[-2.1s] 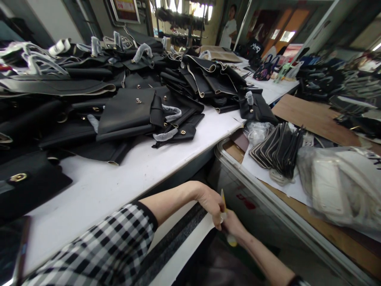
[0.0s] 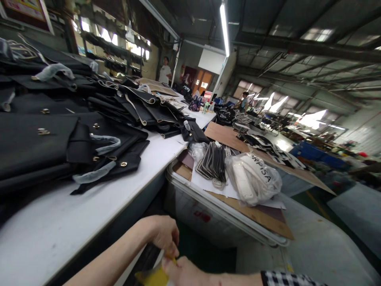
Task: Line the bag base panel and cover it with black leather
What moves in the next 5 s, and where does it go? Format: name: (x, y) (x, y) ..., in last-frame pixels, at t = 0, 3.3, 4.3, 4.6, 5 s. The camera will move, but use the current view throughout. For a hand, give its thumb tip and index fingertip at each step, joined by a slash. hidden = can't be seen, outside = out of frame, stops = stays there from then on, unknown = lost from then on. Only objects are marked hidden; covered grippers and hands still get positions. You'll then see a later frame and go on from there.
yellow scraper tool with taped handle: (158, 277) (166, 217) (148, 213) stops
bag with white, black-striped base panel: (143, 266) outside outside outside outside
left hand: (178, 255)/(179, 247) (139, 235)/(142, 221) (143, 231)/(145, 221) (143, 230)/(144, 225) (141, 229)/(142, 231)
right hand: (162, 255)/(166, 279) (157, 210)/(165, 228) (127, 220)/(143, 212) (125, 220)/(142, 214) (127, 221)/(144, 216)

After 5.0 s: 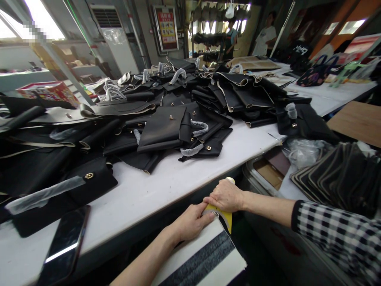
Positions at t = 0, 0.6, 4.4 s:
yellow scraper tool with taped handle: (223, 207) (226, 219) (105, 274)
right hand: (205, 200)/(217, 202) (208, 205)/(219, 211) outside

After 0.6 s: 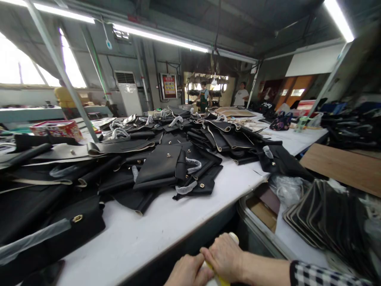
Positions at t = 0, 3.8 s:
yellow scraper tool with taped handle: (221, 270) outside
right hand: (202, 251)/(214, 260) outside

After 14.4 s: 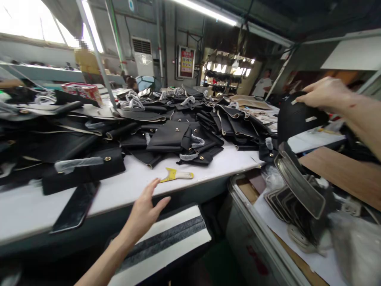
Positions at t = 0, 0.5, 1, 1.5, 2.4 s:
black leather base cover with metal studs: hidden (160, 119) (170, 183) (165, 254) (162, 239)

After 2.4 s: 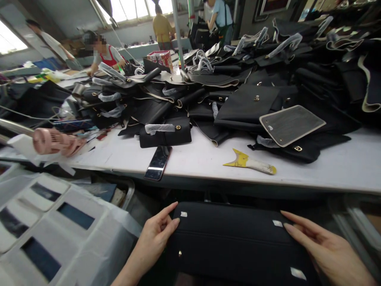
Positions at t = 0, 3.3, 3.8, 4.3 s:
black leather base cover with metal studs: (233, 242) (231, 238) (236, 249) (227, 249)
left hand: (180, 218)/(179, 204) (177, 217)/(179, 203) (176, 229)/(171, 235) (180, 233)/(171, 241)

